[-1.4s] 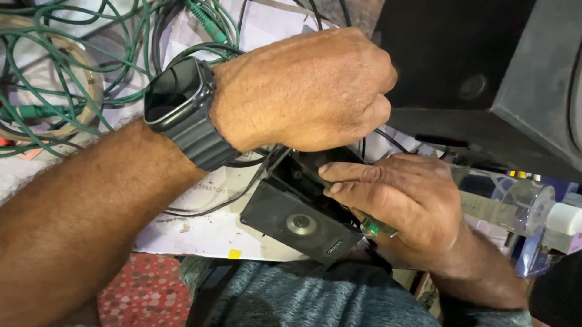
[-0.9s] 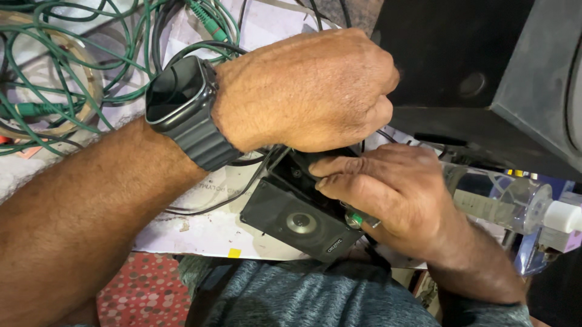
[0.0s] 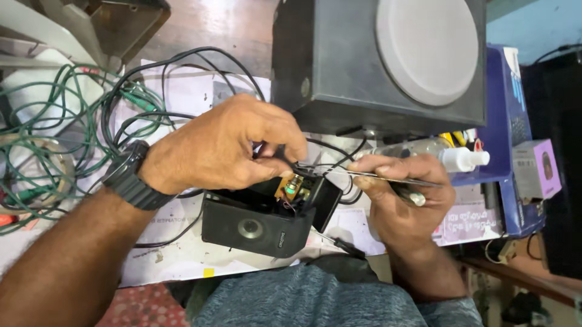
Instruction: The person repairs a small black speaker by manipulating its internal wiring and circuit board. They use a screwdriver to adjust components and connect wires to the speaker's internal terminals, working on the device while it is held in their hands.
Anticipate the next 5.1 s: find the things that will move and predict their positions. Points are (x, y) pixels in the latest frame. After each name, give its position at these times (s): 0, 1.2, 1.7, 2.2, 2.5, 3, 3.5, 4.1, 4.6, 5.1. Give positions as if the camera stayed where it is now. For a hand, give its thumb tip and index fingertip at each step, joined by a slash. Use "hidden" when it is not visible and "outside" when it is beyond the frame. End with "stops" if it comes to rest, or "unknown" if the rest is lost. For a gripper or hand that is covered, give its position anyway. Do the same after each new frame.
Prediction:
black speaker housing with circuit board: (282, 193) (290, 178) (289, 186) (292, 200) (293, 203) (283, 202) (295, 193) (293, 190) (303, 191) (305, 188)
black speaker front panel: (255, 229) (255, 229) (255, 229) (255, 229) (255, 229) (255, 229) (271, 227) (271, 220) (278, 229) (280, 228)
green-handled screwdriver: (409, 195) (379, 198) (341, 155) (339, 157) (330, 164) (314, 213) (351, 224) (343, 246) (337, 262) (342, 259)
metal tweezers: (382, 177) (342, 221) stops
left hand: (288, 175)/(296, 160) (295, 152)/(299, 146) (308, 155)/(311, 146) (307, 152)/(310, 144) (300, 158)/(290, 155) (275, 187)/(273, 163) (285, 194)/(260, 156) (274, 169)/(269, 160) (279, 172)/(275, 160) (282, 171)/(279, 159)
right hand: (364, 178)/(389, 176) (354, 193)/(360, 182) (315, 152)/(316, 141) (310, 155)/(310, 160) (304, 162)/(306, 161) (301, 209)/(296, 197) (330, 215)/(326, 207) (350, 262)/(326, 242) (339, 248)/(319, 238) (332, 259)/(321, 252)

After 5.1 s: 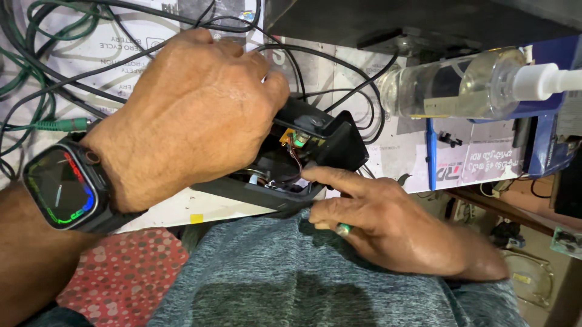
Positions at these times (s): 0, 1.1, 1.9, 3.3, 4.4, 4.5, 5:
black speaker housing with circuit board: (296, 136) (304, 136) (277, 147) (305, 167) (316, 167) (317, 169) (272, 157)
black speaker front panel: (259, 193) (246, 195) (233, 187) stops
green-handled screwdriver: (343, 229) (335, 224) (345, 179) (372, 113) (374, 140) (375, 137) (341, 173)
left hand: (261, 110)/(256, 90) (273, 151)/(259, 98) (282, 137)/(241, 101) (296, 128)/(280, 123) (294, 139)/(303, 125) (297, 132)/(299, 122) (280, 123)/(263, 102)
right hand: (331, 226)/(316, 220) (314, 233)/(295, 227) (329, 167)/(312, 158) (320, 120)/(322, 120) (321, 134)/(324, 118) (323, 137)/(322, 122) (313, 161)/(310, 153)

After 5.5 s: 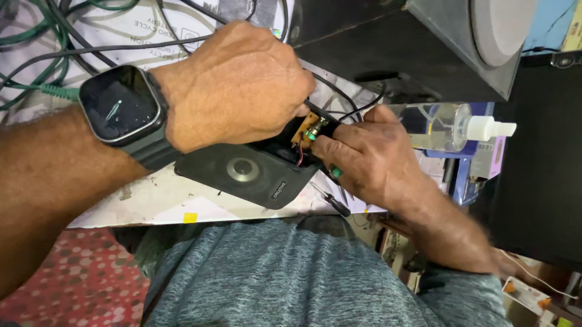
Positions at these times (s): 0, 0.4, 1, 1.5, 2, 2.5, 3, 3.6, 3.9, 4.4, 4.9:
black speaker housing with circuit board: (291, 138) (294, 143) (337, 166) (295, 101) (305, 100) (329, 106) (333, 117) (335, 133) (338, 135) (337, 135) (342, 129)
black speaker front panel: (246, 173) (246, 173) (264, 169) (278, 166) (292, 163) (284, 150) (280, 137) (277, 110) (283, 114) (283, 117) (289, 116)
green-handled screwdriver: (336, 172) (334, 173) (370, 171) (368, 157) (367, 152) (359, 152) (359, 152) (359, 154) (365, 152) (362, 151) (355, 158)
left hand: (289, 105)/(280, 94) (294, 110)/(273, 97) (306, 168)/(310, 121) (278, 165)/(312, 126) (309, 170)/(337, 126) (304, 190)/(339, 112) (300, 177)/(327, 100) (284, 135)/(333, 77) (281, 129)/(344, 78) (270, 130)/(343, 82) (276, 134)/(338, 74)
right hand: (328, 156)/(314, 143) (325, 152)/(308, 144) (365, 154)/(341, 147) (354, 158)/(353, 140) (351, 152)/(356, 134) (351, 153)/(352, 133) (348, 154)/(351, 132) (350, 154)/(350, 133) (349, 148)/(355, 134) (345, 148)/(349, 131) (339, 151)/(343, 137)

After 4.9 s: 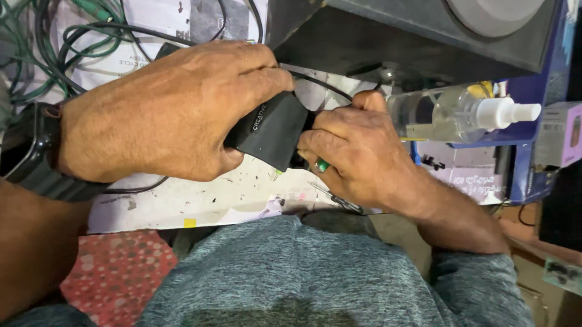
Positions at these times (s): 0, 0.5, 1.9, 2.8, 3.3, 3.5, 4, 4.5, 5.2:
black speaker housing with circuit board: (305, 136) (299, 133) (270, 127) (263, 124) (267, 116) (267, 115) (266, 113) stops
black speaker front panel: (264, 127) (257, 148) (216, 128) (201, 106) (200, 97) (200, 96) (198, 94) stops
green-handled screwdriver: (322, 165) (324, 154) (308, 159) (299, 162) (295, 164) (292, 162) (292, 161) (301, 161) (293, 171)
left hand: (236, 149)/(285, 83) (222, 136)/(265, 110) (218, 145)/(247, 142) (220, 150)/(245, 160) (222, 144)/(244, 157) (224, 145)/(241, 155) (219, 145)/(250, 156) (221, 147)/(248, 157) (220, 144)/(254, 154)
right hand: (306, 159)/(305, 145) (302, 152)/(305, 142) (294, 145)/(294, 138) (289, 158)/(276, 144) (282, 149)/(294, 146) (280, 150)/(280, 144) (282, 150)/(275, 143) (295, 147)/(277, 144) (295, 157)/(303, 154)

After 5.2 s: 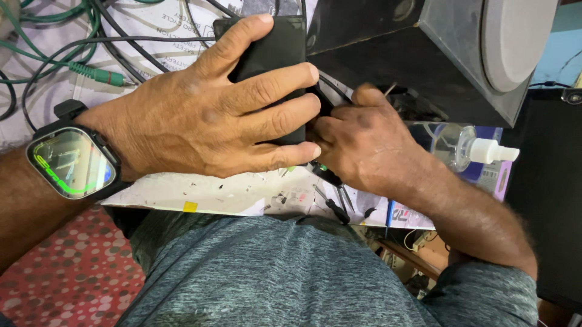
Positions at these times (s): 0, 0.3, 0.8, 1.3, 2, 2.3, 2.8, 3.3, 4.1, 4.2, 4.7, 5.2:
black speaker housing with circuit board: (322, 104) (324, 105) (320, 103) (318, 106) (324, 117) stops
green-handled screwdriver: (322, 168) (326, 163) (324, 161) (328, 161) (429, 173) (399, 149) (381, 140) (372, 139) stops
left hand: (273, 127)/(316, 146) (272, 121)/(312, 144) (279, 140)/(317, 145) (278, 135)/(315, 149) (275, 139)/(317, 148) (278, 138)/(321, 145) (274, 137)/(318, 150) (275, 136)/(317, 151) (277, 139)/(318, 151) stops
right hand: (327, 156)/(336, 154) (324, 146)/(312, 133) (324, 148)/(313, 135) (325, 149)/(311, 137) (405, 185)/(409, 155) (396, 157)/(433, 119) (362, 143)/(407, 120) (355, 144)/(396, 122) (352, 146)/(388, 122) (350, 145)/(385, 122) stops

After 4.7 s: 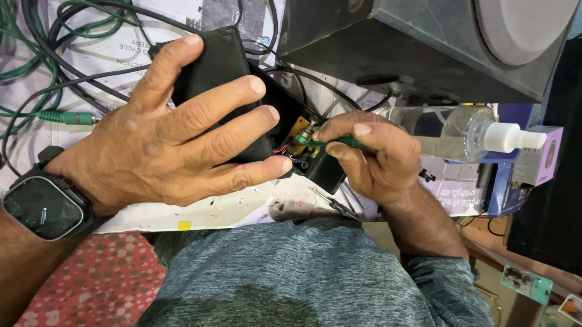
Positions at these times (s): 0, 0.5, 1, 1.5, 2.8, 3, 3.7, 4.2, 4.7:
green-handled screwdriver: (346, 142) (345, 142) (343, 143) (334, 148) (333, 149) (330, 151) (313, 157) (308, 157) (327, 153)
right hand: (332, 145)/(358, 122) (332, 144)/(360, 125) (329, 146)/(355, 124) (318, 158)/(349, 136) (321, 154)/(343, 134) (319, 157)/(341, 139) (322, 162)/(321, 151) (307, 167)/(312, 144) (328, 155)/(340, 126)

